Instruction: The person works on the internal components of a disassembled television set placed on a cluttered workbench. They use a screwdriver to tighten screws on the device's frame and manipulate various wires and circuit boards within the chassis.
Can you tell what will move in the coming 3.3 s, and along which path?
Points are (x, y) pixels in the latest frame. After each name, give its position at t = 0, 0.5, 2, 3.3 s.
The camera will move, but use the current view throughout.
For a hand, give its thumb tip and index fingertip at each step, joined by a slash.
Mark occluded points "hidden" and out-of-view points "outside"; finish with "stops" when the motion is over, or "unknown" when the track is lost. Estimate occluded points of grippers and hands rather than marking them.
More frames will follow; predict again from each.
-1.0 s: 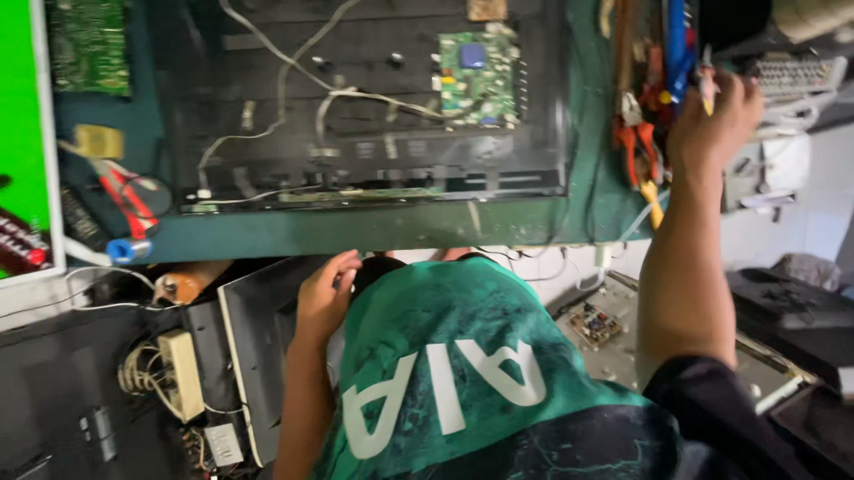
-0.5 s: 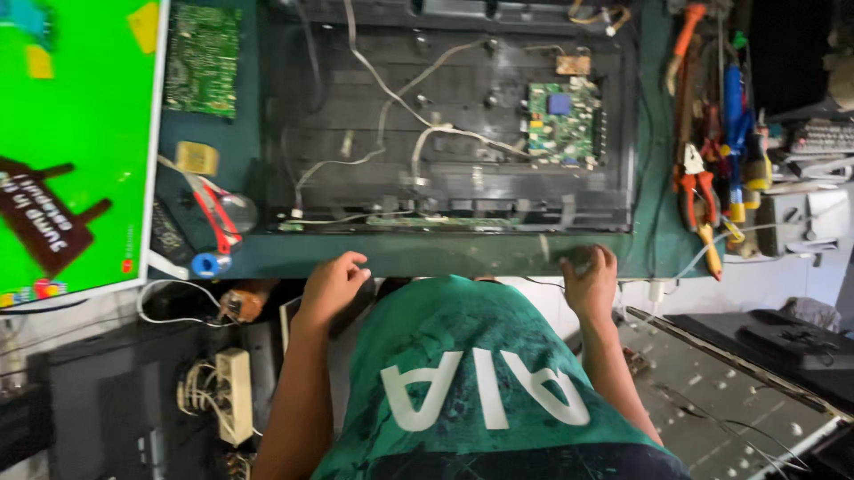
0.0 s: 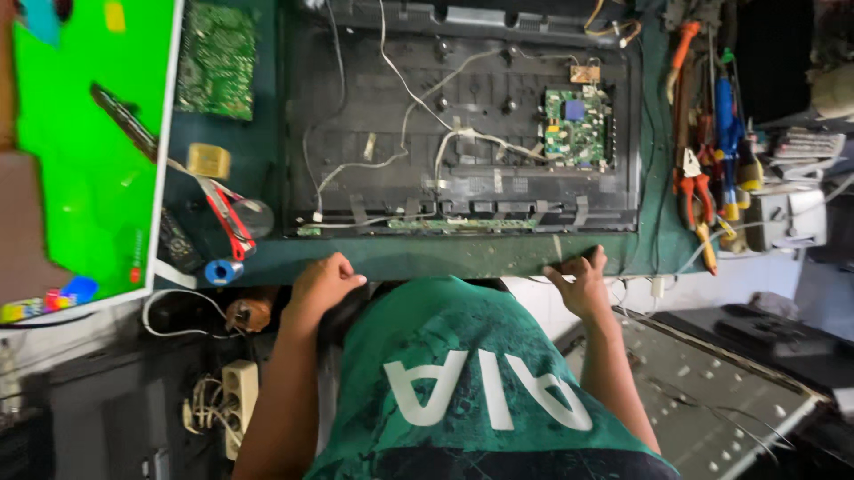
left hand: (363, 290)/(349, 288) (369, 295)/(348, 297) (342, 255)/(328, 254) (350, 285)/(369, 266)

